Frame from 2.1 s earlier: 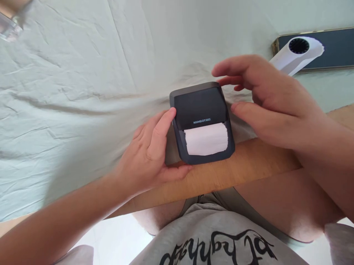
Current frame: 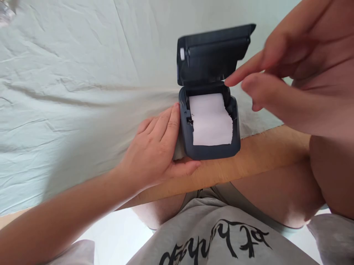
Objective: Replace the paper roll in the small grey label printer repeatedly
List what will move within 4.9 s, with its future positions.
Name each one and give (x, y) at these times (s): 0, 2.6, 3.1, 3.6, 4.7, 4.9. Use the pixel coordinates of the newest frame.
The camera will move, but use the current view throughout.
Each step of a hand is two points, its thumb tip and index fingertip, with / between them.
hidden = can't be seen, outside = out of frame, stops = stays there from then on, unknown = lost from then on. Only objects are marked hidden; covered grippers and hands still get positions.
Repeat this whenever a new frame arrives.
thick white paper roll with small core: (210, 116) hidden hidden (332, 64) stops
thin white paper roll with wide black core: (297, 50) (297, 50) (289, 52) (228, 82) (210, 124) (211, 138)
left hand: (199, 165)/(185, 105) (201, 162)/(189, 100) (197, 167)/(183, 100) (199, 167)/(189, 101) (192, 157)/(200, 138) (191, 157)/(202, 140)

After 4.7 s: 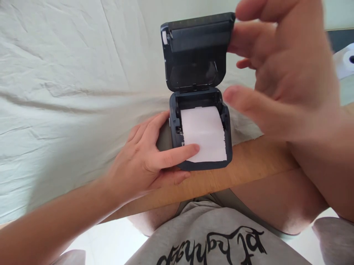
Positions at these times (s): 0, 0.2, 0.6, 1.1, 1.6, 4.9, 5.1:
thick white paper roll with small core: (346, 62) (346, 62) (346, 62) (346, 62) (346, 62) (291, 93) (295, 96)
thin white paper roll with wide black core: (202, 131) (203, 146) (253, 76) stops
left hand: (184, 165)/(193, 145) (183, 166)/(195, 147) (187, 170)/(189, 125) (191, 179)/(177, 114) (192, 172)/(182, 114) (187, 174)/(177, 111) (190, 175)/(178, 112)

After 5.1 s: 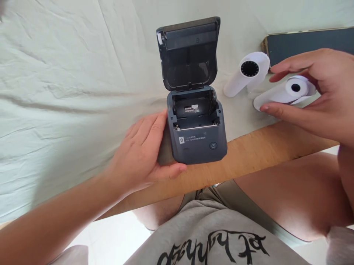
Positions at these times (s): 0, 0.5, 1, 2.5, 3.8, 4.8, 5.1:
thick white paper roll with small core: (283, 93) (282, 93) (246, 91) (200, 143) (197, 141) stops
left hand: (185, 169)/(174, 111) (182, 170)/(174, 108) (184, 171)/(175, 108) (180, 162)/(186, 153) (178, 166)/(184, 121) (185, 157)/(182, 114) (186, 163)/(175, 113)
right hand: (255, 101)/(256, 72) (257, 105)/(266, 84) (235, 109)/(234, 76) unknown

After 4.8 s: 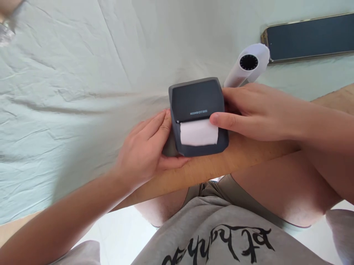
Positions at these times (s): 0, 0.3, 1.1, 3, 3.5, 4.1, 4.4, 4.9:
thick white paper roll with small core: (199, 132) (199, 132) (199, 117) hidden (281, 58) stops
thin white paper roll with wide black core: (244, 67) (244, 67) (244, 67) (244, 67) (240, 72) (244, 91) (239, 86) (197, 89)
left hand: (189, 153)/(184, 111) (190, 157)/(178, 111) (189, 158)/(176, 105) (187, 160)/(180, 107) (188, 157)/(177, 109) (186, 159)/(178, 106) (186, 160)/(178, 105) (189, 161)/(180, 106)

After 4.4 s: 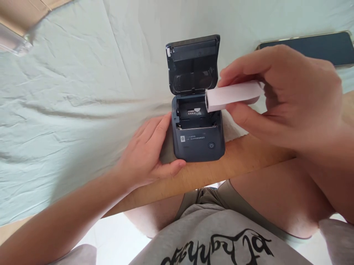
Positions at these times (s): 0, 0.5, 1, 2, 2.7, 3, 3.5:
thin white paper roll with wide black core: (233, 96) (194, 98) (193, 112) (201, 142) stops
left hand: (184, 165)/(177, 111) (187, 166)/(179, 113) (186, 165)/(178, 112) (183, 162)/(195, 148) (184, 164)/(187, 122) (184, 166)/(178, 111) (189, 166)/(180, 113)
right hand: (223, 103)/(208, 93) (200, 101)/(206, 107) (200, 109)/(200, 119) (202, 94)/(194, 52) (190, 122)/(184, 102) (191, 120)/(184, 99) (200, 100)/(196, 96)

